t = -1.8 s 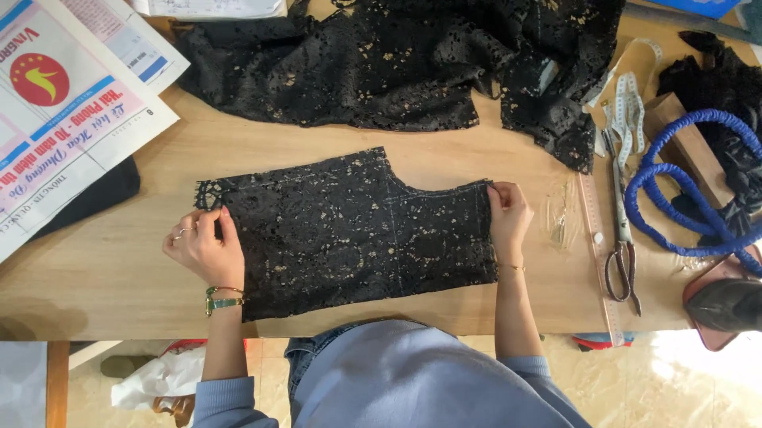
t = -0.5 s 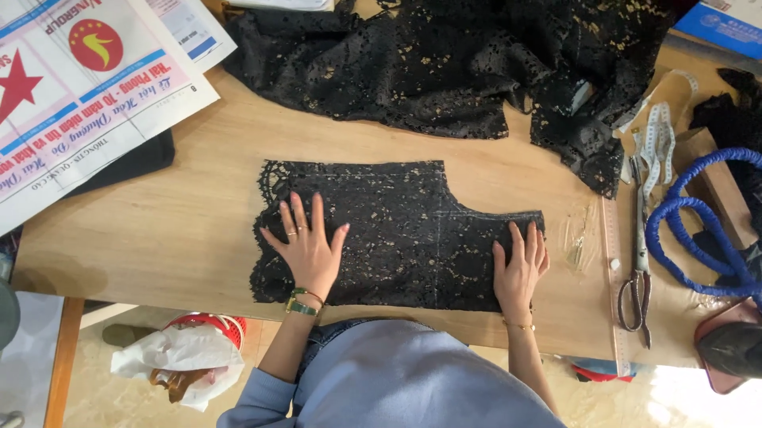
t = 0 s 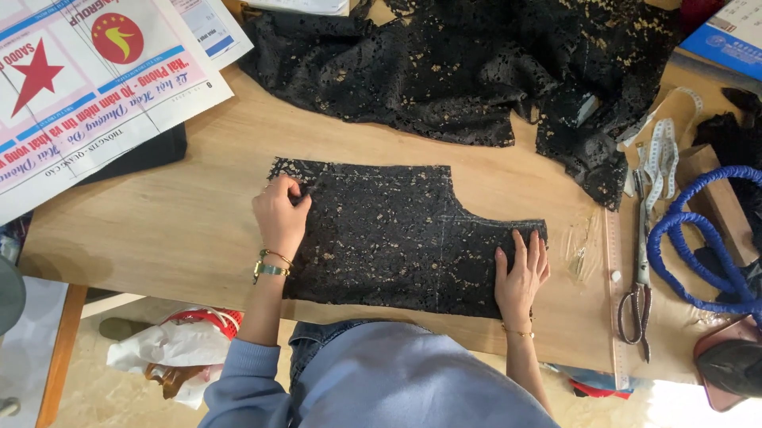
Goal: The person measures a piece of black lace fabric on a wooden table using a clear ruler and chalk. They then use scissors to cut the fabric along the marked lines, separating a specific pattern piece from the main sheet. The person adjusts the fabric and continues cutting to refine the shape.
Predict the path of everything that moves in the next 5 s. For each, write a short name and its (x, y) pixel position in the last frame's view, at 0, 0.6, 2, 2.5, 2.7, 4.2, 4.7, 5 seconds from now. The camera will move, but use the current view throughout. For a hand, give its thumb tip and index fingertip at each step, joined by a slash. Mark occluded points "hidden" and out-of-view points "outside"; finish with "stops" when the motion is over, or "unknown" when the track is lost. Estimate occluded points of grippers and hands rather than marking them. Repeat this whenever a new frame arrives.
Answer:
black lace bodice piece with scalloped hem: (402, 243) (404, 241) (331, 230) stops
large tailor's scissors: (641, 273) (641, 273) (641, 273) (646, 273) (644, 275) (528, 260) (485, 238) (477, 229)
left hand: (307, 199)/(295, 194) (278, 184)/(263, 164) (316, 191)/(295, 168) (395, 224)/(383, 221) (395, 224)/(383, 224) (369, 216)/(348, 194) (374, 194)/(347, 165) (364, 179)/(334, 153)
right hand: (498, 251)/(515, 233) (498, 251)/(515, 233) (537, 283)/(547, 266) (624, 307)/(641, 295) (634, 302)/(646, 295) (547, 290)/(538, 259) (500, 259)/(489, 229) (488, 248)/(477, 221)

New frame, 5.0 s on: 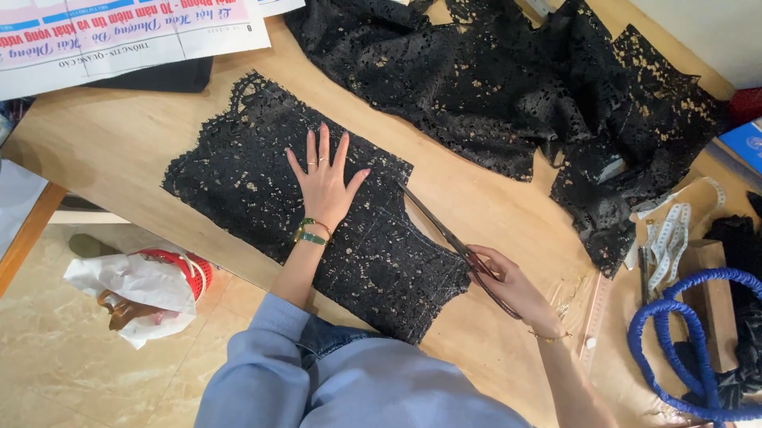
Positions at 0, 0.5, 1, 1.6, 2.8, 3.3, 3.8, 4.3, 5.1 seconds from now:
large tailor's scissors: (464, 252) (476, 242) (491, 236) (490, 224) (463, 187) (463, 190) (440, 180) (442, 181) (436, 179)
left hand: (368, 169)/(347, 134) (390, 179)/(382, 162) (409, 194)/(397, 181) (400, 187)/(397, 181) stops
right hand: (469, 274)/(466, 244) (484, 268)/(479, 244) (506, 253)/(487, 235) (520, 222)/(495, 260) (476, 205)/(468, 190) (478, 202)/(465, 192) (461, 191)/(447, 180) (446, 195)/(441, 183) (441, 191)/(432, 185)

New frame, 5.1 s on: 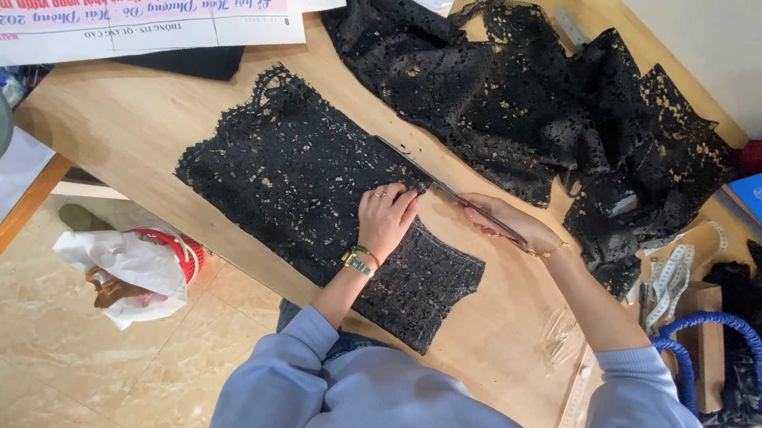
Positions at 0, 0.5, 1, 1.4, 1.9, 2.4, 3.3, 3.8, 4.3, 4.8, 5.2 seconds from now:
large tailor's scissors: (457, 197) (461, 203) (564, 349) (636, 364) (640, 356) (644, 349) (637, 363) stops
black lace pattern piece with chalk lines: (683, 131) (683, 131) (683, 131) (683, 131) (683, 131) (683, 131) (739, 207) (689, 267) (609, 362) (569, 378) (417, 276)
left hand: (414, 199)/(415, 197) (416, 199)/(415, 194) (422, 222)/(419, 201) (381, 259)/(364, 203) (350, 246)/(316, 190) (415, 280)/(425, 232) (436, 275)/(447, 229) (438, 273)/(444, 230) (446, 220)/(460, 190) (391, 262)/(392, 254) (360, 276)/(387, 219)
right hand: (460, 209)/(448, 201) (462, 211)/(455, 205) (546, 360)/(563, 352) (608, 378)/(632, 378) (619, 375)/(649, 367) (623, 376)/(643, 363) outside unknown

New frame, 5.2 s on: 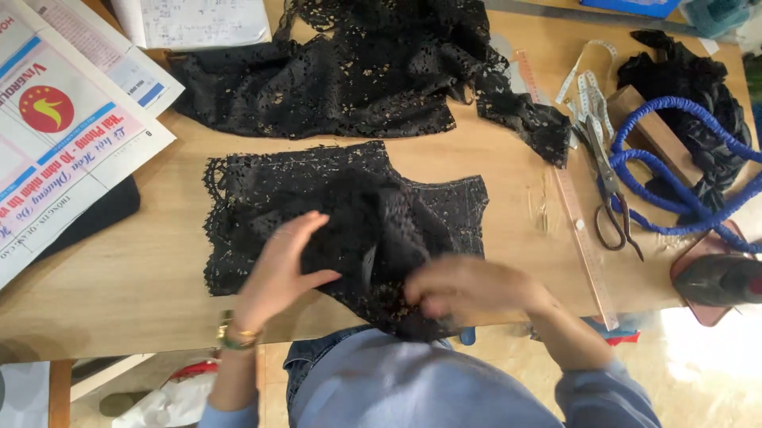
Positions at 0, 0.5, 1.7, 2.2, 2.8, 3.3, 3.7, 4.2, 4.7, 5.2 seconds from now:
black lace bodice piece with scalloped hem: (316, 181) (316, 181) (316, 181) (316, 181) (316, 181) (316, 181) (316, 181) (344, 199) (331, 239) (238, 242)
black lace pattern piece with chalk lines: (363, 244) (359, 236) (359, 255) (344, 235) (280, 246) (324, 246) (334, 251) (353, 245) (341, 288) (347, 280)
left hand: (337, 277)/(325, 219) (358, 264)/(351, 232) (242, 234)/(216, 215) (337, 180)/(330, 195) (172, 227)/(212, 204) (231, 224)/(215, 211) (298, 207)/(284, 190) (356, 208)/(341, 173) (327, 236)/(314, 226) (309, 251)/(295, 226)
right hand: (429, 294)/(409, 289) (457, 21)/outside (454, 252)/(457, 242) (425, 238)/(396, 176) (431, 247)/(424, 229) (418, 213)/(424, 189) (415, 276)/(428, 256) (451, 234)/(454, 232) (428, 285)/(434, 271) (529, 283)/(520, 262)

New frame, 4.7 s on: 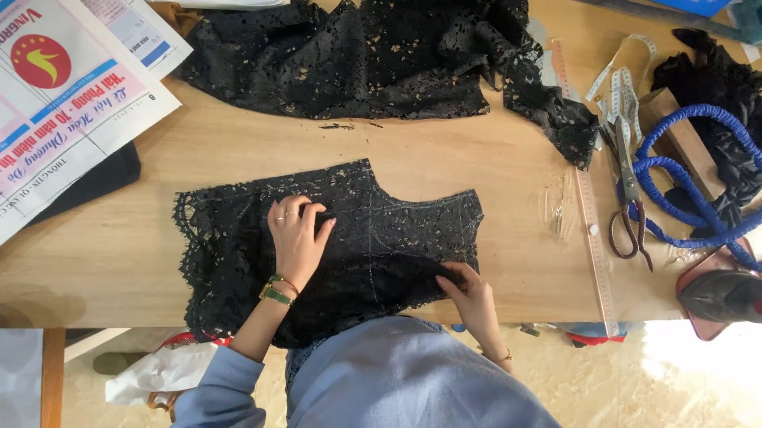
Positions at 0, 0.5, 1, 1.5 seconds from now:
black lace bodice piece with scalloped hem: (339, 226) (245, 226) stops
black lace pattern piece with chalk lines: (351, 283) (379, 291) (373, 247) (372, 246)
left hand: (334, 221)/(322, 210) (322, 244)/(309, 216) (343, 206)/(340, 161) (348, 189)/(355, 159)
right hand: (435, 280)/(441, 266) (549, 295)/(540, 271) (478, 216)/(485, 209) (470, 213)/(476, 208)

